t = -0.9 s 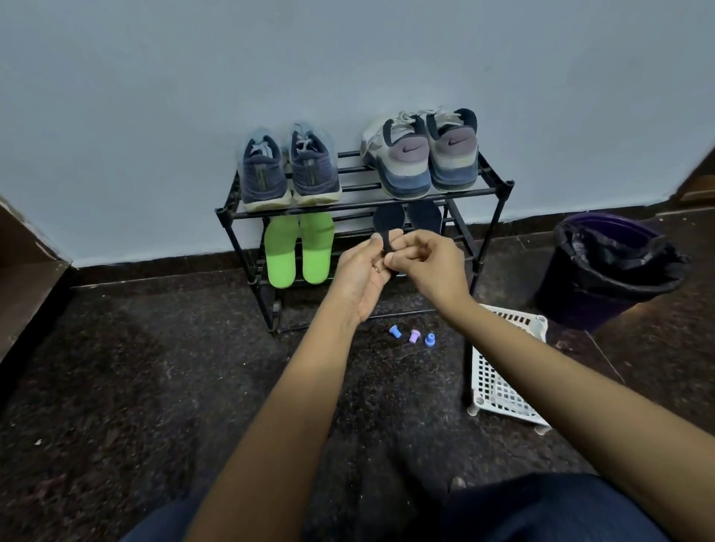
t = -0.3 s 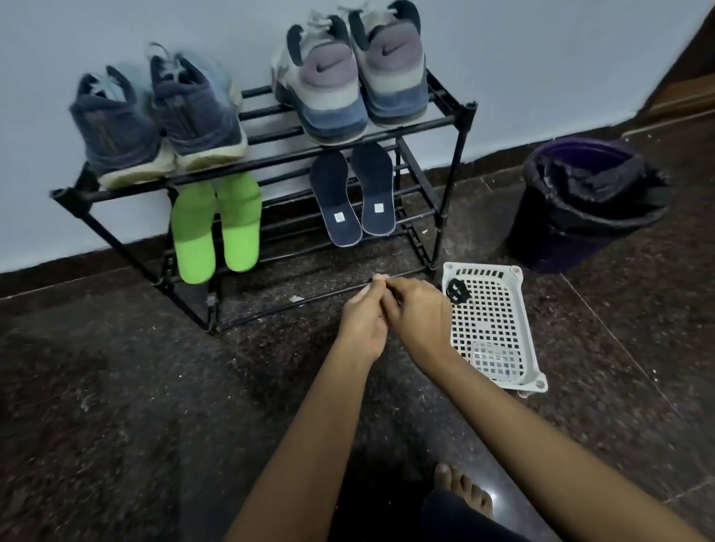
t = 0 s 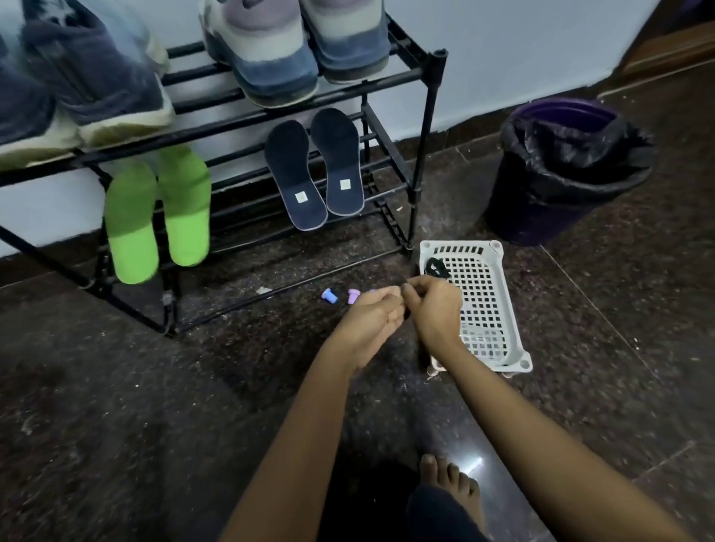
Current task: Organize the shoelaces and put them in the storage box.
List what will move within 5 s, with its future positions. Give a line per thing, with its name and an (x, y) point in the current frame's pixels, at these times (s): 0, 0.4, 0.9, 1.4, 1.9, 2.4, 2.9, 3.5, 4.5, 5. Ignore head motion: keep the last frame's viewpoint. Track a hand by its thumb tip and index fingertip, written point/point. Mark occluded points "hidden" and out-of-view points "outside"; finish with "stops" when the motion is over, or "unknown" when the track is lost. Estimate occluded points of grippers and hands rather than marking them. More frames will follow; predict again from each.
blue plastic lace lock: (373, 297) (373, 297) (373, 297) (373, 297) (371, 299) (476, 292) (484, 297) (493, 302) stops
pink plastic lace lock: (353, 296) (353, 296) (353, 296) (353, 296) (353, 296) (353, 296) (353, 296) (370, 299) (465, 303) (465, 303)
blue plastic lace lock: (330, 296) (330, 296) (330, 296) (330, 296) (330, 296) (330, 296) (330, 296) (330, 296) (330, 296) (385, 300)
left hand: (398, 298)/(410, 297) (402, 313)/(412, 308) (382, 324)/(388, 317) (372, 324)/(381, 317) (359, 331)/(366, 324) (387, 346)/(393, 340) (366, 344)/(373, 338) (345, 344)/(352, 339) (339, 352)/(347, 348) (344, 359)/(353, 353)
right hand: (406, 285)/(404, 289) (479, 265)/(478, 270) (472, 261)/(486, 265) (441, 277)/(440, 274) (378, 298)/(366, 287) (480, 292)/(477, 285) (472, 292)/(474, 272) (375, 301)/(369, 295) (343, 294)/(337, 269) (353, 311)/(344, 299)

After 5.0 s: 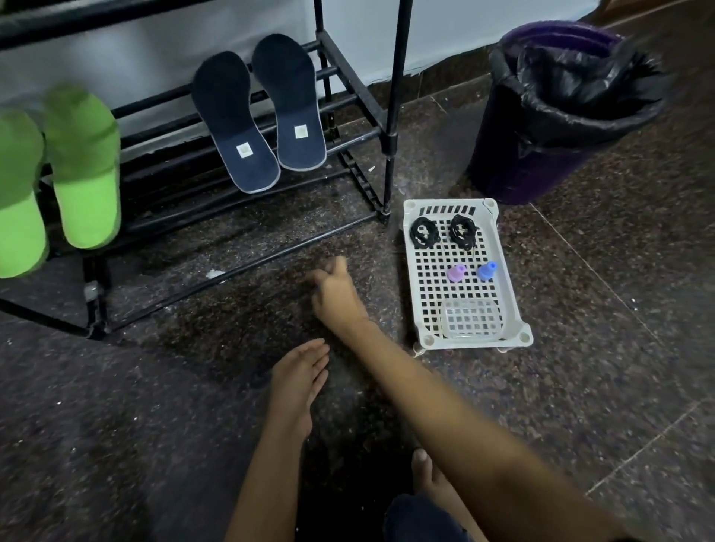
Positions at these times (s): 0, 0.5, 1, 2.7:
coiled black shoelace: (423, 232) (423, 232) (423, 232) (357, 122)
blue plastic lace lock: (486, 270) (486, 270) (486, 270) (413, 134)
blue plastic lace lock: (365, 275) (432, 276) (429, 277) (379, 153)
white plastic basket: (461, 274) (461, 274) (461, 274) (400, 146)
left hand: (316, 350)/(326, 343) (370, 353)/(376, 346) (410, 351)/(403, 340) (352, 287)/(351, 278)
right hand: (324, 292)/(313, 278) (443, 277)/(434, 274) (465, 284)/(456, 278) (438, 168)/(432, 174)

